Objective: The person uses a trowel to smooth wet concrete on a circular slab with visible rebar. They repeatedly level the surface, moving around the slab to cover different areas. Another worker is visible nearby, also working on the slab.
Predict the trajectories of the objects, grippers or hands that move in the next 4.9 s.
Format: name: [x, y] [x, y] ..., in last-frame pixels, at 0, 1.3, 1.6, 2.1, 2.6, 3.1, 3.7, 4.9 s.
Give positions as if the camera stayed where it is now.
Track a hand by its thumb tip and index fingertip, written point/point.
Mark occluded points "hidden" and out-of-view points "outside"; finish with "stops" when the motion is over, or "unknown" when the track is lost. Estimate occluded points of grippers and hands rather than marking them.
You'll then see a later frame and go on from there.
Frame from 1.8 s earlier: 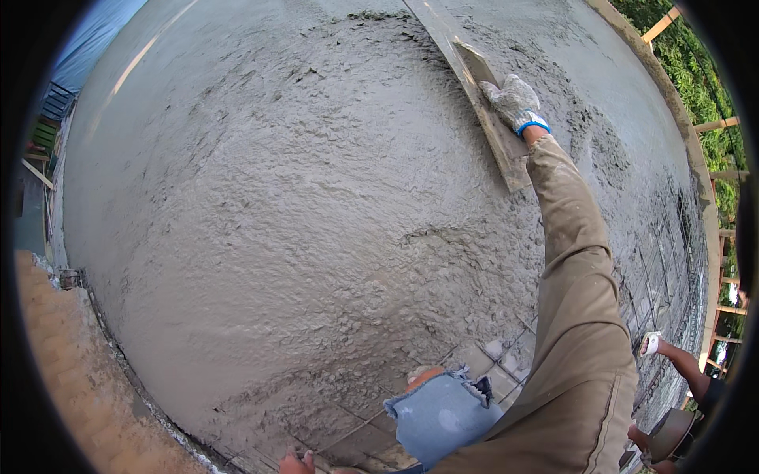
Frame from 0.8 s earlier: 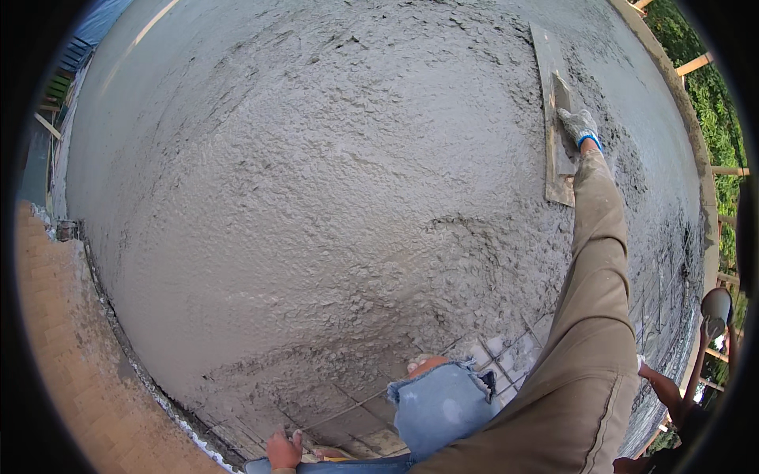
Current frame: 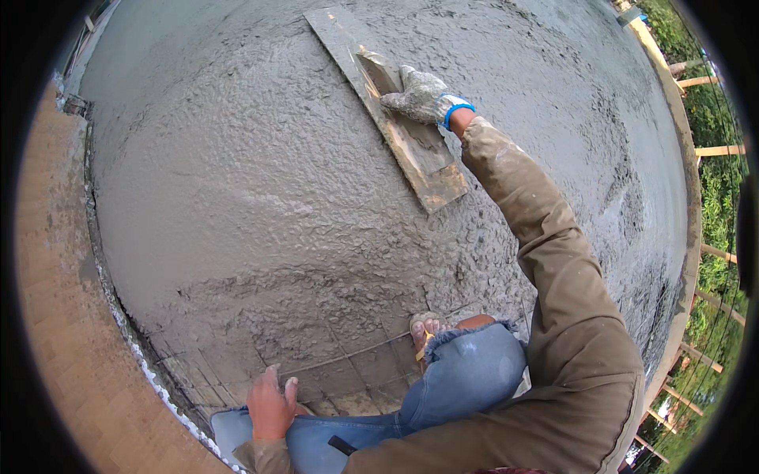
long wooden concrete float: [389, 107] [456, 79] [540, 100] [528, 102] [473, 39] [559, 89] [599, 148] [547, 165]
left hand: [293, 380]/[278, 367] [285, 386]/[265, 373] [279, 381]/[263, 373] [287, 377]/[269, 368] [278, 393]/[258, 381] [271, 399]/[254, 388] [264, 367]/[246, 355] [281, 364]/[261, 348]
right hand: [383, 99]/[402, 82] [472, 67]/[477, 51] [552, 95]/[567, 81] [530, 93]/[551, 79] [485, 25]/[494, 21] [566, 74]/[582, 81] [609, 139]/[619, 144] [552, 163]/[564, 161]

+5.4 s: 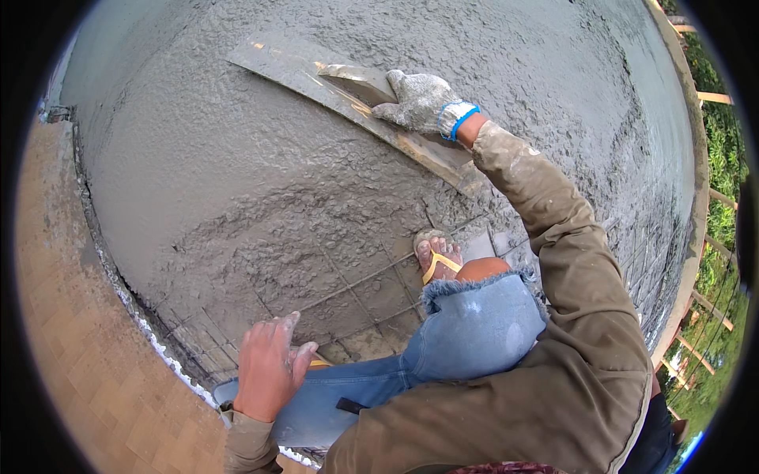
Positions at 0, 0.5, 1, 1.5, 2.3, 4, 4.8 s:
long wooden concrete float: [362, 109] [293, 179] [476, 54] [451, 33] [193, 207] [171, 222] [259, 139]
left hand: [311, 350]/[294, 320] [300, 390]/[289, 365] [276, 376]/[259, 353] [266, 380]/[244, 361] [266, 450]/[245, 435] unknown
right hand: [377, 110]/[394, 89] [312, 185]/[305, 151] [484, 56]/[506, 34] [442, 17]/outside [181, 208]/[178, 180] [173, 222]/[168, 208] [253, 136]/[255, 106]

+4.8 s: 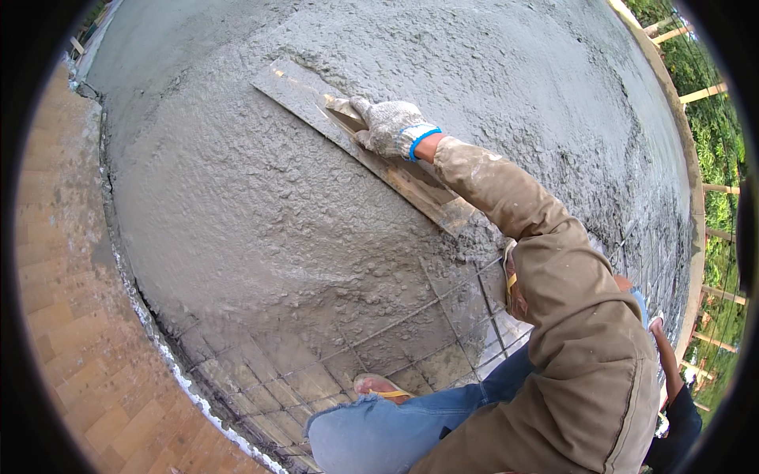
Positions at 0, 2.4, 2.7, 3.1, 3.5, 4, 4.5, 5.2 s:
long wooden concrete float: [362, 140] [216, 189] [315, 106] [484, 61] [550, 77] [612, 145] [536, 61] [337, 51]
right hand: [359, 133]/[359, 107] [205, 180]/[210, 171] [306, 81]/[314, 80] [489, 36]/[488, 32] [558, 54]/[558, 57] [616, 133]/[627, 137] [536, 41]/[541, 36] [313, 37]/[314, 23]

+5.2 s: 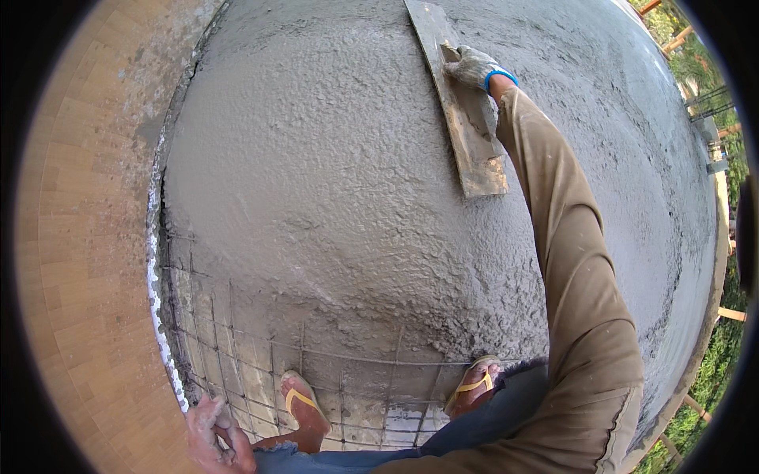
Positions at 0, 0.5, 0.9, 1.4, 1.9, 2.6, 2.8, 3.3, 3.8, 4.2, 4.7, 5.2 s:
long wooden concrete float: [460, 92] [291, 143] [251, 253] [276, 329] [388, 393] outside outside outside outside outside outside outside
left hand: [232, 425]/[215, 398] [228, 439]/[218, 421] [221, 416]/[219, 404] [234, 461]/[233, 443] [176, 445]/[172, 431] outside outside outside outside outside outside outside
right hand: [446, 66]/[455, 52] [254, 142]/[255, 119] [236, 265]/[222, 245] [209, 386]/[252, 326] [457, 471]/[421, 447] outside outside outside outside outside outside outside

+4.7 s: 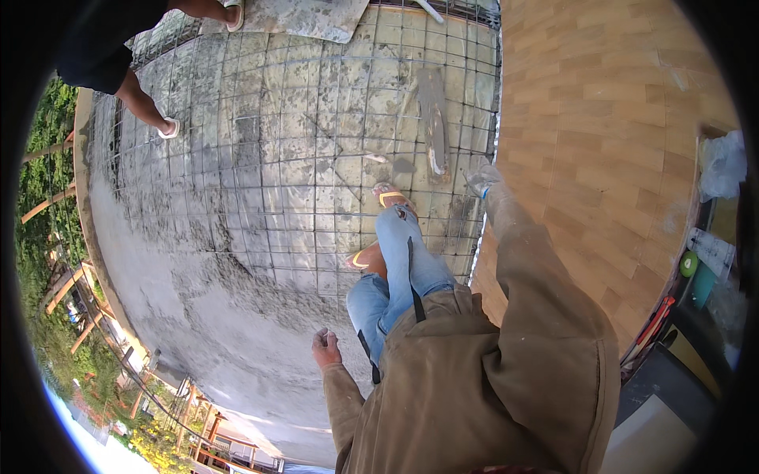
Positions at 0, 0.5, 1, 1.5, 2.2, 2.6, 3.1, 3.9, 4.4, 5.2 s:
long wooden concrete float: [434, 124] [434, 124] [434, 124] [434, 124] [434, 124] [434, 124] [434, 124] [427, 127] [405, 143] [198, 97]
small pointed trowel: [387, 161] [387, 161] [387, 161] [387, 161] [387, 161] [387, 161] [387, 161] [389, 163] [336, 190] [348, 363]
left hand: [329, 331]/[324, 327] [356, 327]/[350, 327] [417, 305]/[417, 309] [419, 301]/[420, 305] [303, 299]/[315, 294] [219, 285]/[234, 286] [296, 339]/[300, 348] [393, 162]/[387, 173] [340, 199]/[344, 198] [354, 345]/[358, 354]
right hand: [463, 169]/[483, 159] [439, 155]/[450, 142] [379, 118]/[388, 107] [365, 153]/[368, 137] [401, 227]/[420, 210] [416, 250]/[434, 241] [411, 175]/[427, 169] [441, 143]/[455, 141] [430, 169]/[438, 160] [210, 85]/[216, 94]

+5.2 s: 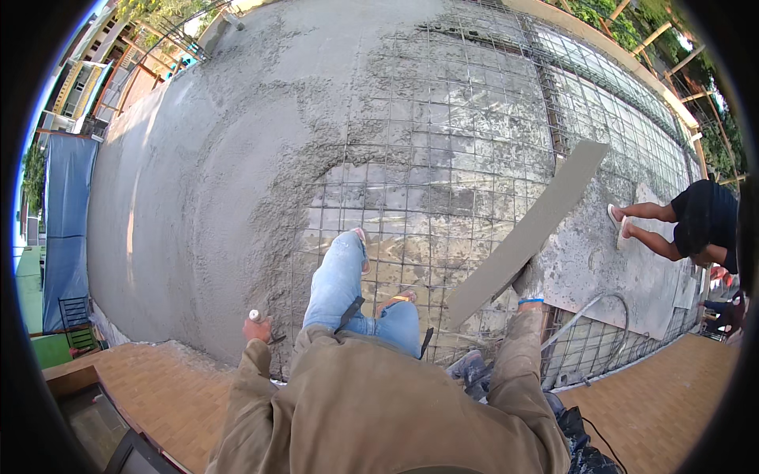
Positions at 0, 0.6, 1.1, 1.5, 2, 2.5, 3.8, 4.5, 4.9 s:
long wooden concrete float: [529, 235] [557, 181] [602, 211] [583, 174] [519, 57] [427, 15] [308, 100] [330, 83] [287, 93]
small pointed trowel: [261, 326] [290, 239] [280, 154] [290, 220] [308, 148] [324, 64] hidden [370, 122] [367, 127]
left hand: [271, 319]/[258, 320] [309, 243]/[301, 245] [298, 162]/[293, 165] [308, 227]/[299, 236] [322, 162]/[312, 169] [335, 86]/[321, 88] [382, 105]/[384, 107] [375, 95]/[377, 98] [368, 98]/[368, 102]
right hand: [534, 247]/[522, 240] [568, 171]/[558, 167] [615, 197]/[604, 195] [595, 160]/[584, 161] [524, 46]/[515, 50] [427, 7]/[429, 12] [316, 97]/[318, 90] [323, 81]/[337, 79] [277, 90]/[289, 89]

